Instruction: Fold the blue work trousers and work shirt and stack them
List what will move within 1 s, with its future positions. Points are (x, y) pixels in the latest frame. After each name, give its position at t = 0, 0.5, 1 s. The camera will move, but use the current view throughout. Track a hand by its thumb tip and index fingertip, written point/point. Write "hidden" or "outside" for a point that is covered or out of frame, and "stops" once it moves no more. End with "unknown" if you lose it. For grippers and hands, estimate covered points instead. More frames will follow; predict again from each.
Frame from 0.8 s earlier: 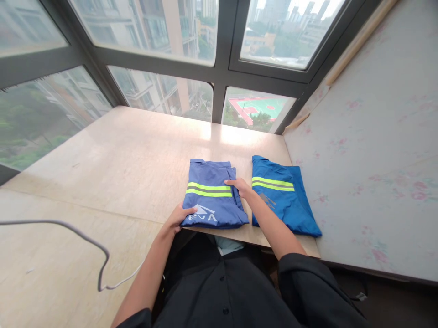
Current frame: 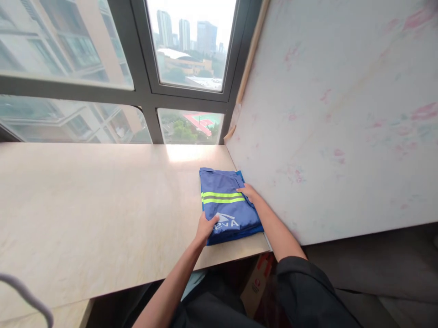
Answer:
left hand: (218, 216)/(214, 212) (222, 211)/(213, 195) (230, 229)/(224, 208)
right hand: (236, 188)/(237, 186) (219, 181)/(222, 173) (218, 186)/(221, 177)

